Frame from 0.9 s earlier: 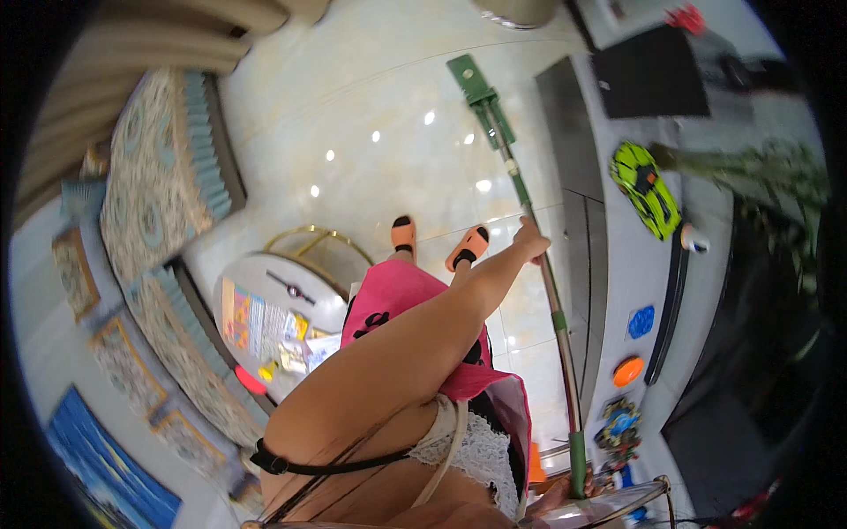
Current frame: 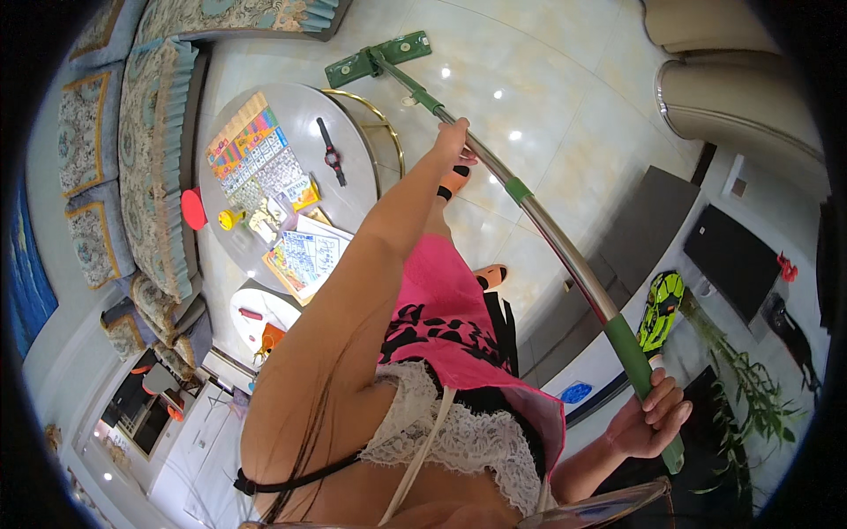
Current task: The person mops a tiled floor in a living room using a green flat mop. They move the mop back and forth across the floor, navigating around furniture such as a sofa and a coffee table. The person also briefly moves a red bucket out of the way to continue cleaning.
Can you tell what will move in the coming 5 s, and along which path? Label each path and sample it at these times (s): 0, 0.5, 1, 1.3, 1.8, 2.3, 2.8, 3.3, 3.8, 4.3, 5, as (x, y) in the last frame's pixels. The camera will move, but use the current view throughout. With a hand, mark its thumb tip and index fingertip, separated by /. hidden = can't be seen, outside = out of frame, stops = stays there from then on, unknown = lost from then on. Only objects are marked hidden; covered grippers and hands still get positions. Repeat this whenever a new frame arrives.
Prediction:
green flat mop: (492, 164) (598, 375) (580, 359) (541, 262) (515, 329) (476, 440) (501, 418) (497, 403) (516, 396) (484, 414) (486, 323)
left hand: (469, 125)/(461, 134) (594, 327)/(581, 325) (584, 324)/(579, 327) (530, 200)/(529, 210) (506, 245)/(505, 245) (479, 422)/(473, 417) (504, 393)/(499, 387) (502, 363)/(498, 361) (520, 359)/(516, 359) (489, 391)/(483, 376) (454, 223)/(456, 216)
right hand: (689, 408)/(663, 428) outside outside (615, 478)/(596, 485) (536, 493)/(528, 492) outside outside outside outside outside (527, 505)/(533, 495)

